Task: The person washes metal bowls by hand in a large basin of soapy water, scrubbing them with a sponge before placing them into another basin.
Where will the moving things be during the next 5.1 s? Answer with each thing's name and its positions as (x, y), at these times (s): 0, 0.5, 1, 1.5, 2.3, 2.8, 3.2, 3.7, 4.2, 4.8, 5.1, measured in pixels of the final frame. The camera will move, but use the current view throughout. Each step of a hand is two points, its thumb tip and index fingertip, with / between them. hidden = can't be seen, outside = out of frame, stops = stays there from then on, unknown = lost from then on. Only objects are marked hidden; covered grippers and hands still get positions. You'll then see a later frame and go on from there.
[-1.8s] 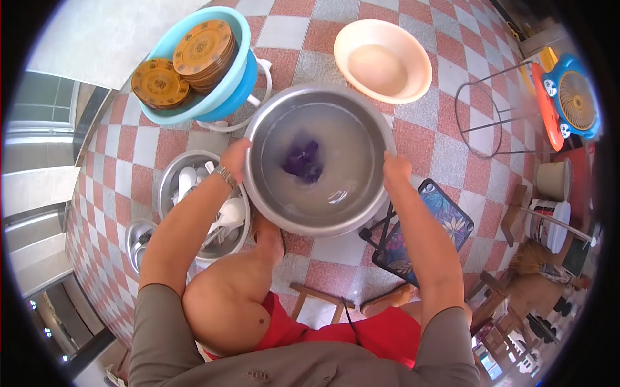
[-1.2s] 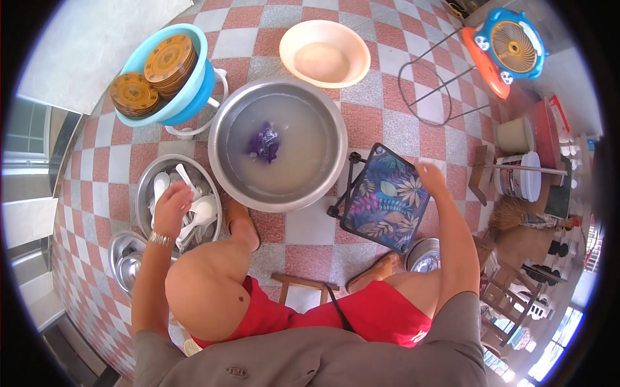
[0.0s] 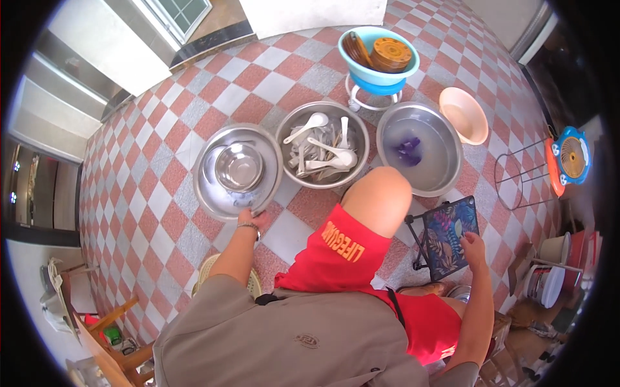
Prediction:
large steel wash basin: (238, 172) (248, 177) (254, 206) (256, 217) (258, 208) (249, 183) (286, 117) (404, 162) (463, 229) (462, 237) (464, 236)
left hand: (249, 206)/(258, 207) (264, 217)/(267, 214) (272, 250)/(275, 247) (252, 267)/(253, 266) (208, 228)/(212, 234) (186, 182)/(189, 191) (213, 91)/(213, 103) (329, 95)/(327, 101) (440, 150)/(435, 151) (450, 168)/(445, 169) (450, 168)/(446, 158)
right hand: (461, 239)/(464, 235) (451, 238)/(453, 234) (435, 221)/(437, 216) (373, 180)/(373, 175) (304, 201)/(307, 196) (300, 185)/(301, 185) (344, 127)/(346, 132) (457, 203)/(456, 207) (474, 283)/(470, 288) (471, 289)/(467, 294) (473, 285)/(473, 288)

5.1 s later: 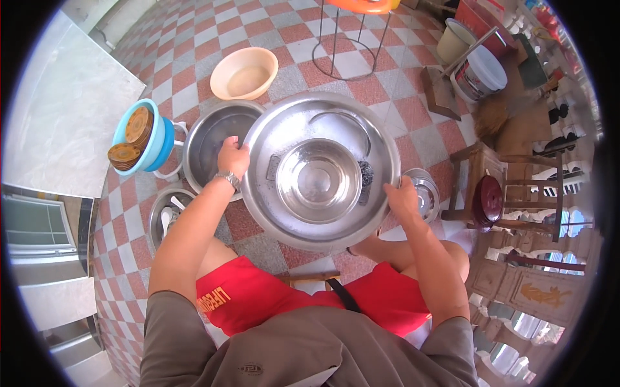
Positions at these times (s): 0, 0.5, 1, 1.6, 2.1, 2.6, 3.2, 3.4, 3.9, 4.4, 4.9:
stack of steel bowls: (319, 180) (315, 170) (321, 170) (321, 168) (316, 129) (310, 139) (300, 137) (296, 136) (290, 134) (301, 131) (298, 133)
steel wool scrubber: (365, 174) (365, 174) (365, 174) (365, 174) (365, 174) (365, 174) (363, 191) (365, 189) (351, 188) (348, 193) (345, 198)
left hand: (247, 144)/(239, 139) (268, 198)/(264, 186) (292, 179)/(279, 173) (291, 161)/(291, 162) (285, 136)/(288, 129) (282, 143)/(280, 140) (270, 127)/(263, 124) (265, 125)/(259, 118) (259, 126)/(258, 124) (272, 130)/(273, 135) (274, 133)/(274, 138)
right hand: (388, 185)/(396, 183) (339, 178)/(354, 167) (348, 182)/(345, 170) (349, 180)/(349, 179) (345, 137)/(342, 124) (336, 144)/(336, 137) (347, 183)/(349, 171) (350, 183)/(353, 174) (350, 195)/(345, 186) (340, 213)/(339, 210) (340, 189)/(349, 175)

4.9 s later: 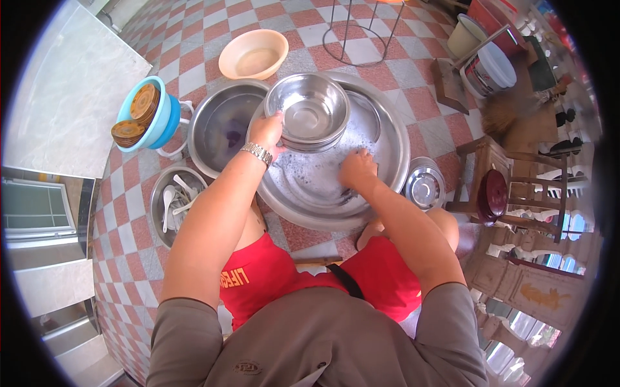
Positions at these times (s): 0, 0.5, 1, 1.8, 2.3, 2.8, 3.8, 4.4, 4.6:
stack of steel bowls: (307, 111) (311, 108) (314, 108) (311, 104) (316, 105) (313, 106) (304, 111) (294, 98) (295, 102)
steel wool scrubber: (353, 180) hidden hidden (347, 185) (359, 184) (357, 184) (425, 177) (408, 182) (393, 181)
shallow steel plate: hidden hidden hidden (314, 182) (318, 177) (324, 166) (387, 134) (374, 151) (358, 156)
left hand: (283, 110)/(283, 116) (288, 111)/(289, 117) (294, 116)/(292, 117) (294, 117)/(295, 115) (297, 115)/(297, 115) (294, 117)/(298, 118) (289, 125)/(290, 122) (276, 122)/(283, 121) (277, 124)/(282, 123)
right hand: (347, 171)/(356, 158) (348, 159)/(354, 153) (339, 160)/(346, 153) (332, 170)/(337, 170) (344, 175)/(344, 179) (342, 170)/(342, 173) (424, 139)/(430, 135) (404, 149)/(407, 144) (385, 156)/(391, 153)

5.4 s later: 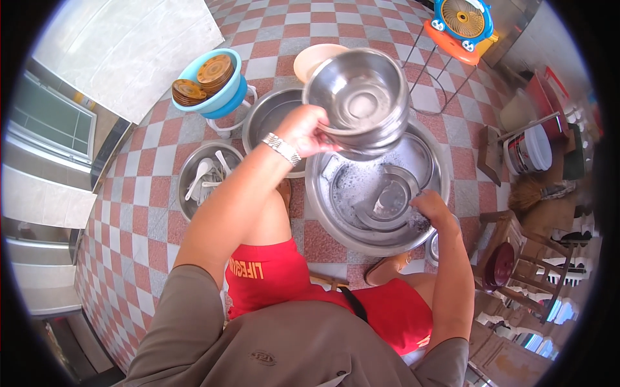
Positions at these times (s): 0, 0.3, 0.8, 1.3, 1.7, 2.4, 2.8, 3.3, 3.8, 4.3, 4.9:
stack of steel bowls: (356, 102) (289, 89) (278, 134) (290, 143) (289, 132) stops
steel wool scrubber: (418, 221) (414, 227) (414, 229) (408, 231) (405, 223) (414, 213) (371, 210) (400, 207) (396, 214) (394, 212) (398, 209)
shallow steel plate: (387, 198) (389, 201) (389, 207) (382, 202) (384, 192) (381, 171) (369, 173) (352, 142) (342, 139) (340, 147) (341, 154)
two-handled steel pan: (366, 198) (366, 198) (366, 198) (366, 198) (366, 198) (366, 198) (366, 198) (366, 198) (366, 198) (364, 191) (377, 177)
left hand: (327, 119)/(333, 120) (268, 113)/(272, 110) (267, 154)/(271, 150) (275, 155)/(270, 157) (298, 127)/(295, 117) (362, 170)/(363, 168) (362, 162)/(367, 141) (331, 131)/(334, 115) (323, 129)/(326, 109) (324, 134)/(326, 114) (323, 138)/(327, 119)
right hand: (412, 202)/(416, 202) (414, 202)/(420, 198) (412, 201)/(419, 197) (410, 196)/(414, 196) (412, 193)/(412, 192) (410, 190)/(407, 192) (366, 190)/(362, 193) (392, 186)/(396, 181) (389, 198)/(398, 196) (392, 200)/(395, 204) (408, 181)/(410, 184)

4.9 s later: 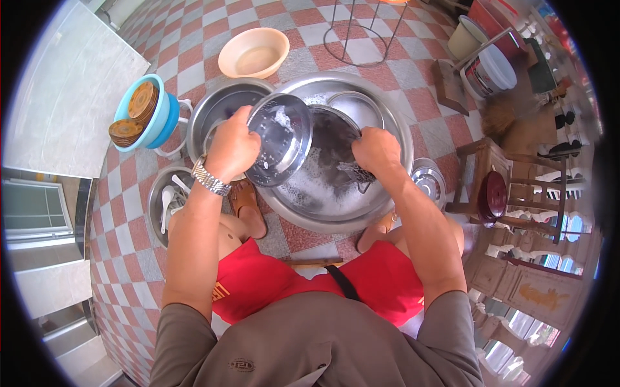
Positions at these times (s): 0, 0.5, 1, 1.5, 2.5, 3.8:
steel wool scrubber: (360, 174) (359, 173) (361, 147) (374, 181) (355, 173) hidden
shallow steel plate: (278, 139) (277, 105) (289, 101) (314, 147) (197, 153) (221, 151)
two-handled steel pan: (325, 150) (319, 158) (320, 168) stops
left hand: (250, 131)/(251, 110) (242, 118)/(246, 103) (250, 118)/(255, 113) (288, 152)/(283, 150) (192, 159)/(190, 156) (190, 160)/(189, 157)
right hand: (361, 143)/(365, 144) (361, 154)/(364, 152) (348, 107)/(338, 122) (342, 153)/(338, 161) (330, 135)/(326, 141) (375, 112)/(372, 101)

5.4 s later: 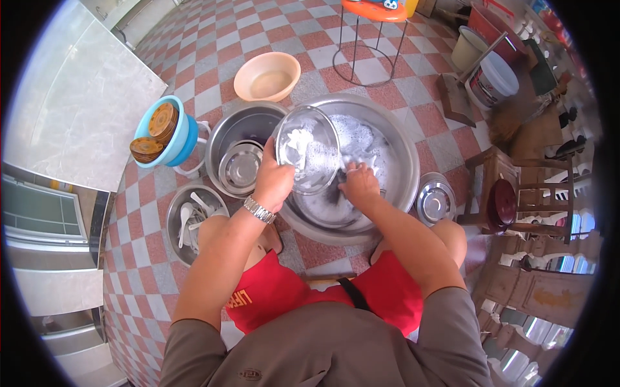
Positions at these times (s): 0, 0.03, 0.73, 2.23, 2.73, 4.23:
steel wool scrubber: (347, 179) (344, 182) (317, 185) hidden hidden hidden
round steel dish: (307, 150) (307, 151) (324, 146) (324, 148) (325, 158) (324, 156)
left hand: (290, 166)/(281, 140) (290, 165)/(279, 140) (302, 166)/(288, 139) (310, 165)/(292, 142) (308, 164)/(291, 143) (303, 165)/(294, 145)
right hand: (344, 195)/(344, 180) (347, 193)/(347, 179) (309, 203)/(309, 169) (321, 190)/(312, 178) (313, 196)/(307, 180) (317, 196)/(306, 178)

